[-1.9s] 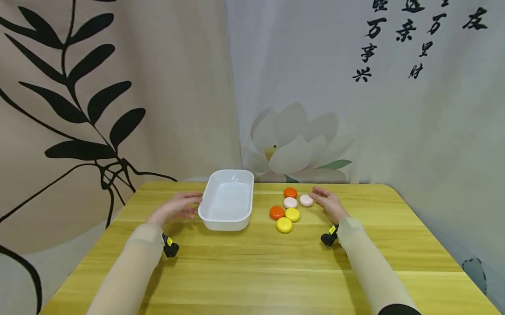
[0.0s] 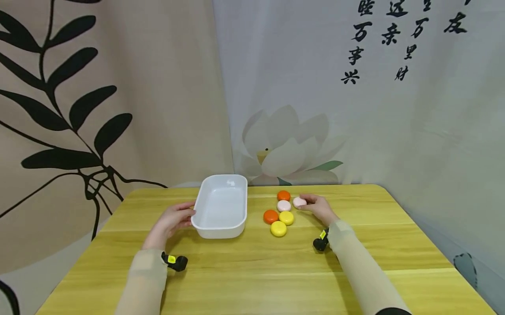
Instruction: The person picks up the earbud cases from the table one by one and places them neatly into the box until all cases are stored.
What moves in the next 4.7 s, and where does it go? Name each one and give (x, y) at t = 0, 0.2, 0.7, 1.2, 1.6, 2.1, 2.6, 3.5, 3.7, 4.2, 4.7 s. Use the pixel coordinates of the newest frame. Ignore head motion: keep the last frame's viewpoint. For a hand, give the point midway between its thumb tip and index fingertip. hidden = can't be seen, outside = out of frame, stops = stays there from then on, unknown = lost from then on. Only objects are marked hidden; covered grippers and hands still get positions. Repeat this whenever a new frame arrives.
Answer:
round pink earbud case: (299, 202) (299, 202) (299, 202) (301, 200) (301, 196) (300, 190) (299, 185) (297, 174) (295, 172) (291, 169) (287, 166)
right hand: (295, 200) (294, 200) (293, 200) (294, 198) (295, 194) (294, 188) (293, 183) (290, 172) (289, 170) (284, 167) (281, 165)

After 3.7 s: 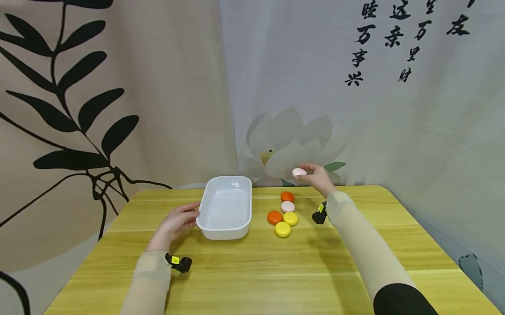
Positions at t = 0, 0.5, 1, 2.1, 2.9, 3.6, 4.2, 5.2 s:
round pink earbud case: (299, 173) (295, 170) (291, 167) (280, 166) (268, 165) (262, 165) (259, 163) (243, 165)
right hand: (293, 171) (288, 168) (285, 166) (273, 166) (261, 165) (256, 165) (251, 164) (237, 166)

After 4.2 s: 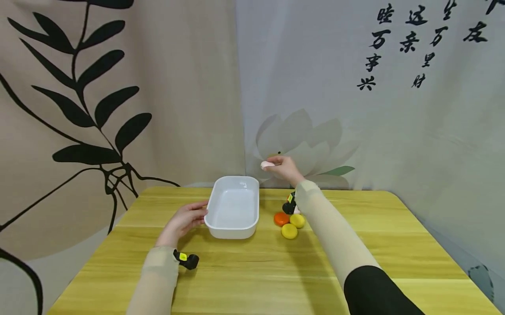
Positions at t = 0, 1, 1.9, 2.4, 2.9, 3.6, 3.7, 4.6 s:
round pink earbud case: (267, 164) (252, 166) (239, 170) (233, 172) (231, 176) (231, 181) (231, 183) (226, 194)
right hand: (260, 165) (245, 166) (233, 170) (227, 172) (225, 175) (224, 181) (225, 182) (224, 190)

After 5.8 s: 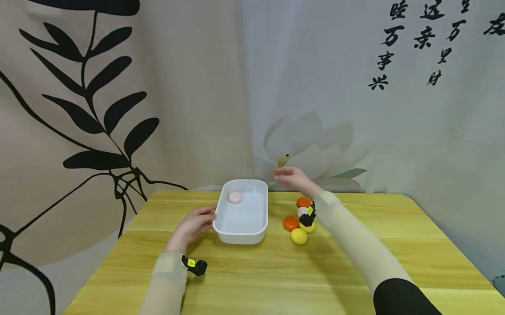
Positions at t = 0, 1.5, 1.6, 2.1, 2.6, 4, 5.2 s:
round yellow earbud case: (309, 227) (309, 227) (309, 227) (309, 227) (307, 225) (309, 216) (308, 199)
right hand: (270, 175) (302, 215) (301, 216) (299, 224) (298, 224) (300, 215) (300, 197)

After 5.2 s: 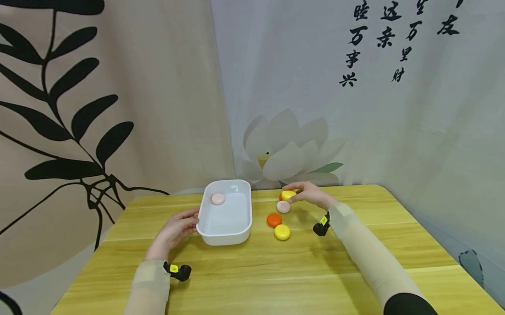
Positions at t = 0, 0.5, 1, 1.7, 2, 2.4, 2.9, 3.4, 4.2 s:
round yellow earbud case: (289, 195) (281, 187) (276, 184) (269, 178) (266, 175) (262, 173) (259, 173) (255, 172) (245, 173)
right hand: (281, 194) (273, 187) (268, 183) (261, 177) (258, 175) (254, 172) (251, 172) (247, 171) (238, 173)

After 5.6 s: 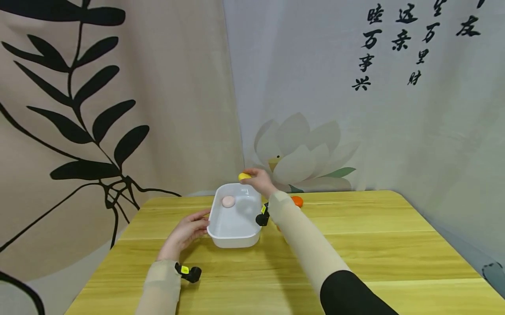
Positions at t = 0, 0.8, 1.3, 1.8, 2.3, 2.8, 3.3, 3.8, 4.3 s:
round yellow earbud case: (245, 178) (243, 182) (243, 184) (243, 187) (241, 190) (239, 194) (234, 206) (228, 218) (228, 218)
right hand: (238, 176) (236, 181) (235, 184) (235, 186) (233, 191) (232, 194) (233, 193) (235, 186) (240, 178)

